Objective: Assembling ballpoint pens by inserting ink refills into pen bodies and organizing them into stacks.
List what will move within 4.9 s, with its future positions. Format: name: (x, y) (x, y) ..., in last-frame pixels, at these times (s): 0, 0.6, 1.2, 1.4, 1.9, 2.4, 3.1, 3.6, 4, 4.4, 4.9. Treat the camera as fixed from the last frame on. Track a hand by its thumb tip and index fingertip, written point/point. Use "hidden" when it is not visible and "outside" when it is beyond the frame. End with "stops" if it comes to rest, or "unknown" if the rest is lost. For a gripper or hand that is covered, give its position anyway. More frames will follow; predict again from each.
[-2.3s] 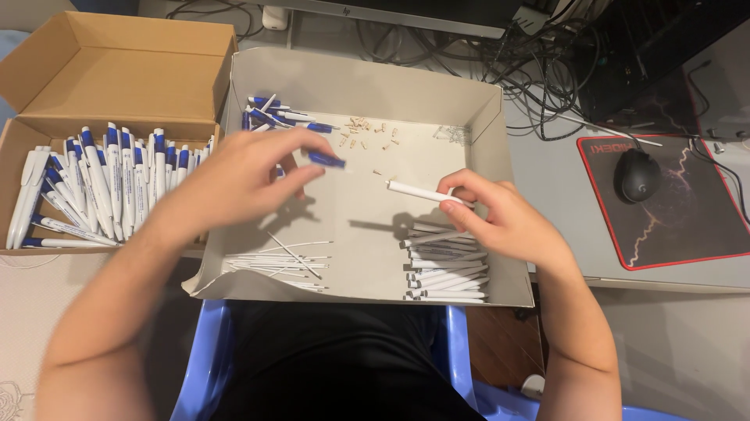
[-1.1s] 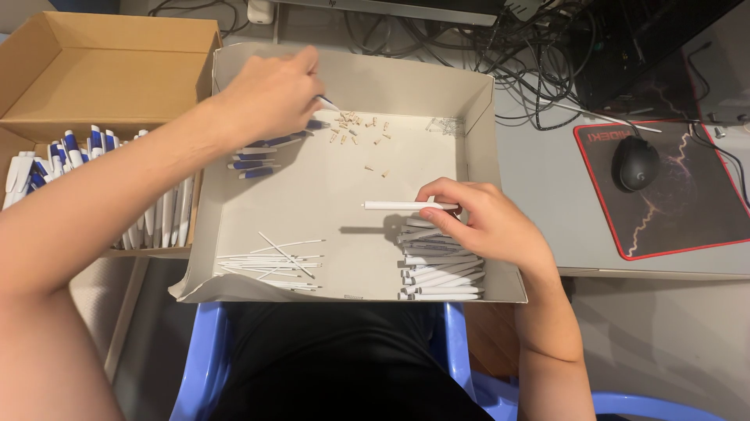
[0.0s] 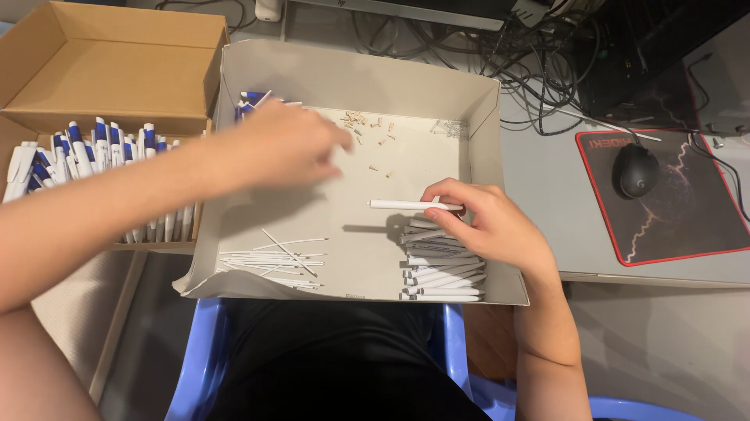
white pen barrel: (415, 206) (415, 207) (448, 196) (463, 199) (451, 223) (435, 224) stops
white ink refill: hidden (368, 196) (369, 188) (351, 186) (335, 181) (296, 235) hidden hidden hidden hidden hidden
small metal spring: hidden hidden hidden (412, 193) (364, 236) stops
left hand: (330, 168)/(338, 155) (353, 191)/(341, 195) (289, 166)/(273, 187) (284, 177)/(267, 189) (275, 178)/(243, 197) (258, 217)/(212, 225) (318, 226)/(321, 217) (328, 247)/(330, 245) (323, 250)/(326, 251) (328, 243)/(328, 245) (325, 229)/(327, 234)
right hand: (431, 212)/(422, 209) (432, 215)/(418, 210) (465, 200)/(452, 195) (482, 202)/(466, 195) (471, 232)/(458, 224) (461, 266)/(472, 264) (459, 264)/(469, 260) (457, 262)/(465, 259) (457, 262)/(466, 259) (455, 264)/(463, 259) (454, 265)/(459, 258)

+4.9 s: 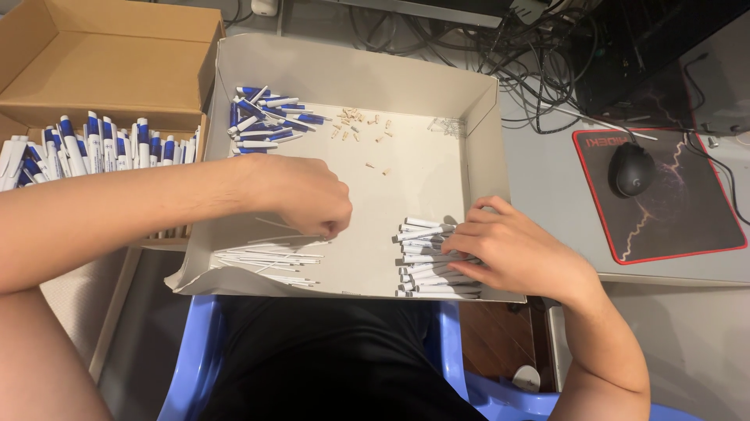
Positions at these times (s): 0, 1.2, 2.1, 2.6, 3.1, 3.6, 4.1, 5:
white pen barrel: hidden hidden hidden hidden (140, 163) (310, 194) (386, 242) (401, 221)
blue pen top: hidden hidden hidden hidden (133, 112) (226, 210) (319, 248) (340, 234)
left hand: (321, 228)/(323, 232) (320, 99)/(325, 94) (157, 152)/(149, 139) (150, 154)/(141, 125) (139, 131)/(126, 107) (264, 217)/(258, 202) (336, 254)/(336, 251) (344, 227)/(353, 220)
right hand: (451, 264)/(455, 257) (438, 259)/(444, 252) (437, 252)/(440, 252) (437, 249)/(436, 251) (437, 248)/(436, 247) (446, 226)/(437, 222) (423, 259)/(408, 221) (425, 233)/(404, 229)

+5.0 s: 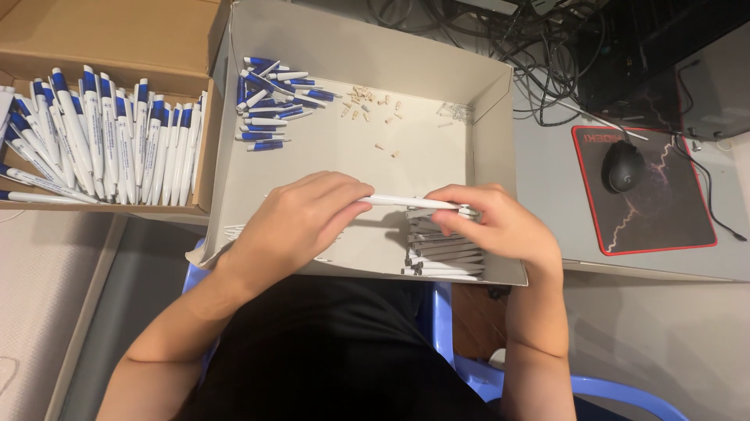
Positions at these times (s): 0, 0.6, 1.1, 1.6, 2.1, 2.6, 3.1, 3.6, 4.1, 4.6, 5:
right hand: (437, 216)/(416, 211) (447, 200)/(436, 226) (443, 207)/(435, 220) (449, 199)/(443, 224) (453, 197)/(437, 218) (449, 206)/(435, 202) (447, 207)/(436, 207) (450, 202)/(434, 213) (451, 199)/(434, 216) (452, 199)/(431, 214) (447, 207)/(427, 201)

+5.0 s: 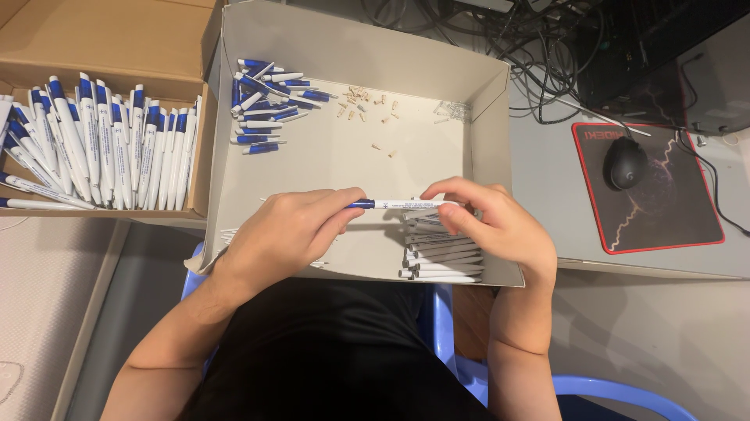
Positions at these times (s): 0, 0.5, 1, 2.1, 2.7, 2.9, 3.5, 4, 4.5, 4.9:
white pen barrel: (417, 205) (419, 205) (420, 205) (423, 205) (426, 200) (429, 194) stops
blue pen top: (360, 205) (361, 205) (361, 204) (361, 204) (361, 195) (353, 189) (325, 213) (288, 216) (267, 68) hidden
left hand: (350, 209)/(370, 196) (351, 210)/(370, 196) (351, 209)/(371, 195) (352, 214)/(364, 199) (348, 207)/(362, 190) (344, 198)/(355, 178) (321, 223)/(322, 196) (274, 221)/(264, 217) (241, 110)/(252, 115) (236, 77)/(248, 94)
right hand: (444, 206)/(423, 201) (440, 211)/(424, 200) (439, 212)/(424, 199) (441, 208)/(426, 204) (446, 204)/(432, 205) (451, 200)/(434, 202) (450, 199)/(445, 202) stops

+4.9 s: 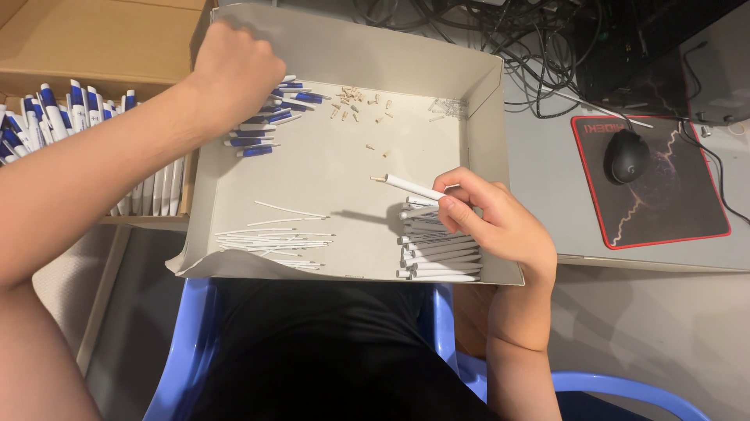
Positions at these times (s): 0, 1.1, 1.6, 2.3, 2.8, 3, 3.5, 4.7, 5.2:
white pen barrel: (425, 192) (428, 184) (426, 189) (425, 190) (424, 190) (425, 194) (429, 193) (464, 192) (463, 192)
small beige pen plunger: (377, 179) (387, 153) hidden hidden hidden hidden hidden hidden hidden
white ink refill: hidden hidden hidden hidden hidden (383, 179) (381, 176) (307, 181) (288, 211)
left hand: (229, 81)/(242, 97) (373, 139)/(373, 144) (347, 77)/(346, 83) (359, 107)/(346, 100) (373, 183)/(373, 176) (375, 178)/(372, 177) (336, 158)/(336, 167) (251, 176)/(251, 177) (243, 214)/(221, 221)
right hand: (444, 200)/(442, 204) (447, 196)/(444, 199) (446, 200)/(445, 204) (446, 199)/(442, 204) (444, 200)/(440, 203) (444, 201)/(439, 204) (449, 200)/(443, 203) (483, 198)/(474, 202) (482, 198)/(475, 202)

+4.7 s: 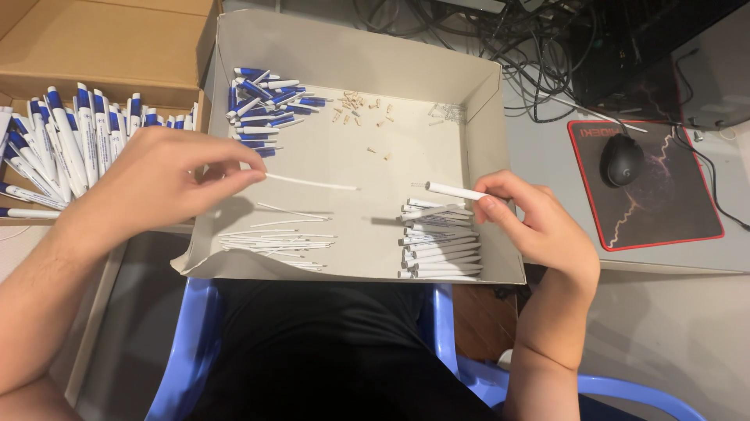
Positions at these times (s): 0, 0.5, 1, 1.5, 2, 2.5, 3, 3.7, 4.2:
white pen barrel: (465, 194) (464, 194) (446, 195) (448, 194) (438, 206) hidden hidden hidden hidden
white ink refill: (312, 182) (292, 212) (294, 217) (294, 217) hidden hidden hidden hidden hidden
small metal spring: (418, 185) (417, 187) (396, 191) (385, 175) hidden hidden hidden hidden hidden
left hand: (257, 177)/(256, 179) (248, 215)/(226, 222) (351, 205)/(349, 179) (369, 173)/(367, 170) (402, 98)/(401, 105) (421, 86)/(426, 103) (209, 59)/(168, 86) (134, 118)/(99, 113) (131, 110)/(124, 112)
right hand: (484, 200)/(475, 203) (483, 200)/(476, 204) (466, 200)/(459, 205) (473, 200)/(460, 197) (458, 243)/(459, 241) (455, 245)/(460, 240) (451, 240)/(453, 224) (446, 229)/(445, 222) (447, 226)/(445, 223)

